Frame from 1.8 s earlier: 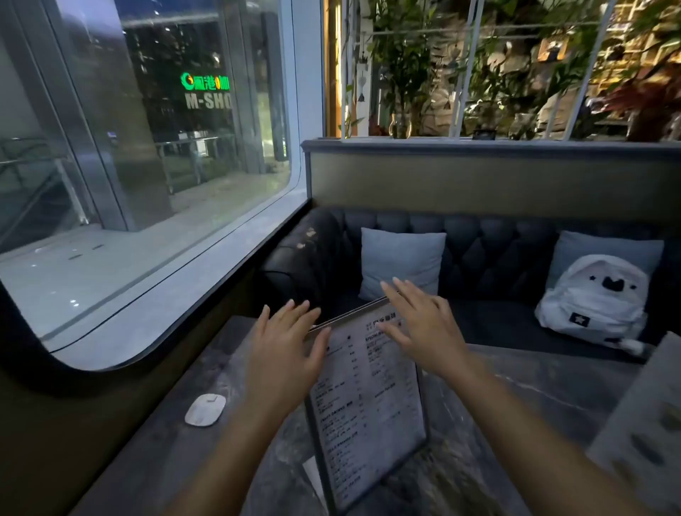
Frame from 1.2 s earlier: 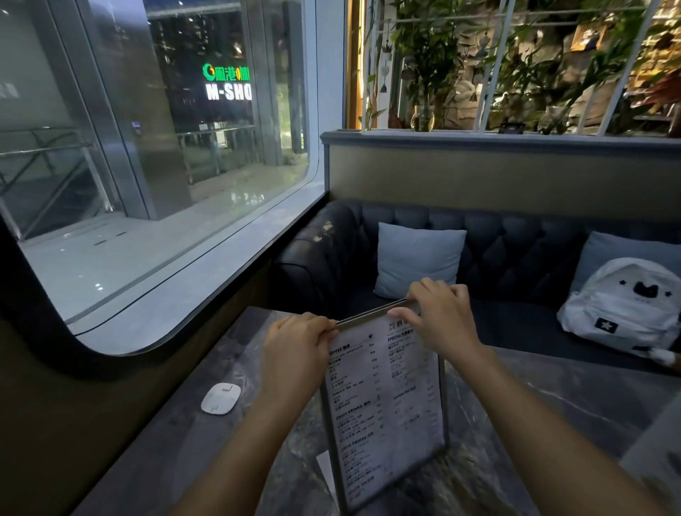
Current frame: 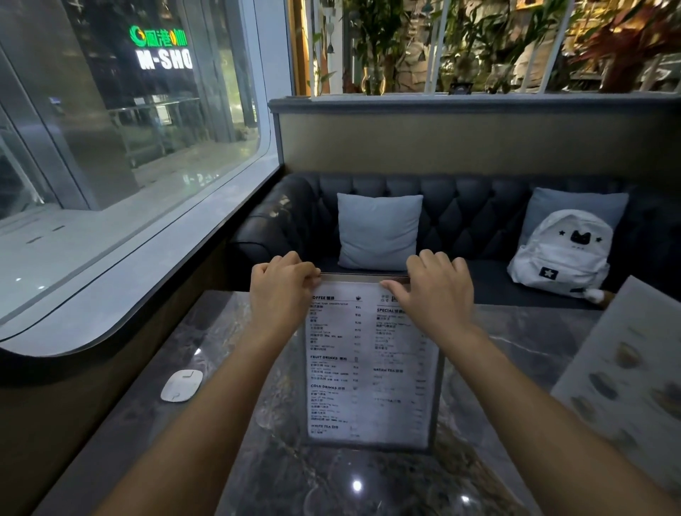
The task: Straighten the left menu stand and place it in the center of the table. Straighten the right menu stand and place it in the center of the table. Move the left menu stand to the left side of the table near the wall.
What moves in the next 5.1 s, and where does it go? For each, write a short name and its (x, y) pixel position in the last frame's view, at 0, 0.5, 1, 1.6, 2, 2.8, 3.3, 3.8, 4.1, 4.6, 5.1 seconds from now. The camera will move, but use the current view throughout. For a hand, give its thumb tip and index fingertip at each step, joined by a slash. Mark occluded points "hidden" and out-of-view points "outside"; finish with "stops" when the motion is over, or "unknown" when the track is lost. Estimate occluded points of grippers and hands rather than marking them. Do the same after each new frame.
clear acrylic drink picture menu stand: (625, 392) (625, 392) outside outside outside (646, 400) (630, 394) (612, 387) stops
left hand: (317, 268)/(316, 269) (455, 282)/(444, 275) (677, 310)/(678, 292) (678, 305)/outside outside (615, 301)/(638, 297) (616, 306)/(636, 304) (583, 287)/(584, 266) (460, 258)/(456, 237) (300, 294)/(279, 268) (302, 374)/(301, 355)
right hand: (385, 285)/(418, 284) (511, 287)/(538, 272) outside outside outside outside outside (673, 288)/(678, 267) (523, 279)/(525, 257) (443, 304)/(446, 294) (437, 362)/(431, 358)

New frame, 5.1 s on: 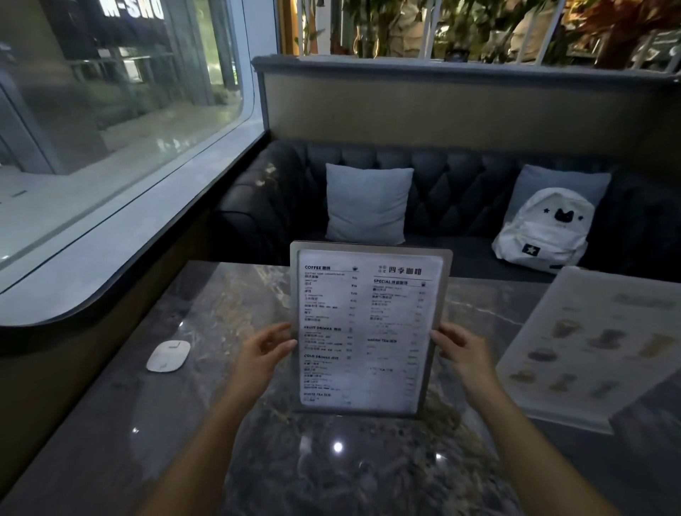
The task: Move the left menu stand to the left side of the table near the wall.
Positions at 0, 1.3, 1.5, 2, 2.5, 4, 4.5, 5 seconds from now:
metal-framed text menu stand: (365, 332) (125, 404) (40, 455) outside outside outside outside outside
left hand: (295, 344)/(294, 325) (54, 468)/(48, 468) outside outside outside outside outside outside
right hand: (430, 332)/(424, 328) (238, 352)/(231, 349) (176, 376)/(170, 371) (91, 421)/(75, 415) (116, 444)/(132, 410) (136, 464)/(142, 465) (84, 458)/(98, 456) (65, 473)/(87, 460)

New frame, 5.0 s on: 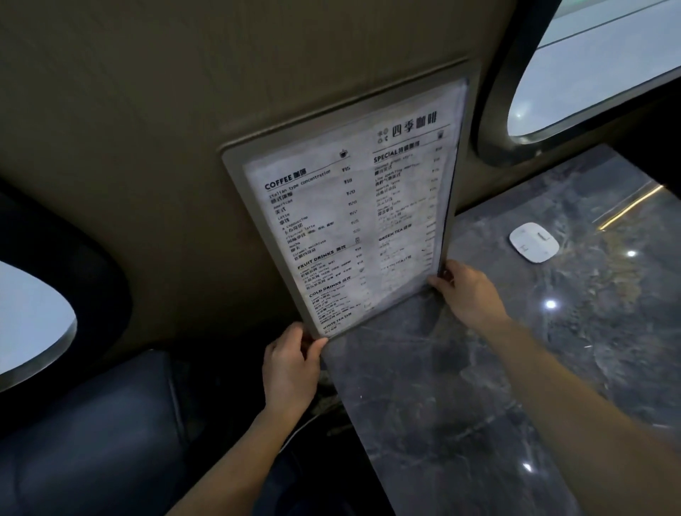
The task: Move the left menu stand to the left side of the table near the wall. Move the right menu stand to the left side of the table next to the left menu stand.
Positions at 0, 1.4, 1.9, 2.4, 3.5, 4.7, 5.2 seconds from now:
metal-framed text menu stand: (363, 218) (338, 230) stops
clear acrylic drink picture menu stand: hidden hidden hidden hidden outside (619, 189) (587, 146)
left hand: (325, 339)/(315, 332) outside outside outside outside (576, 102)/(562, 102) (547, 84)/(535, 90)
right hand: (430, 275)/(440, 277) outside unknown

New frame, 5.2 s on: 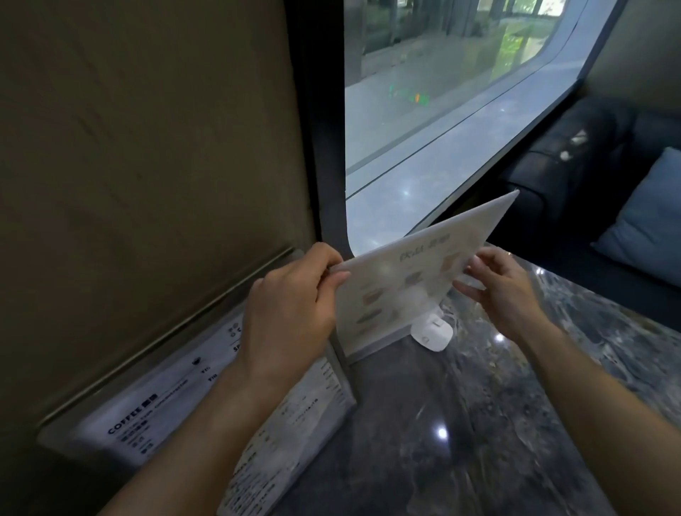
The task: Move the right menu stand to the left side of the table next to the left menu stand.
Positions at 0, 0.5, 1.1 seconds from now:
clear acrylic drink picture menu stand: (410, 285) (386, 277) (387, 278)
left hand: (348, 267)/(342, 273) (355, 267)/(351, 260) (349, 264)/(350, 259)
right hand: (468, 258)/(465, 260) (432, 226)/(426, 222) (429, 244)/(428, 221)

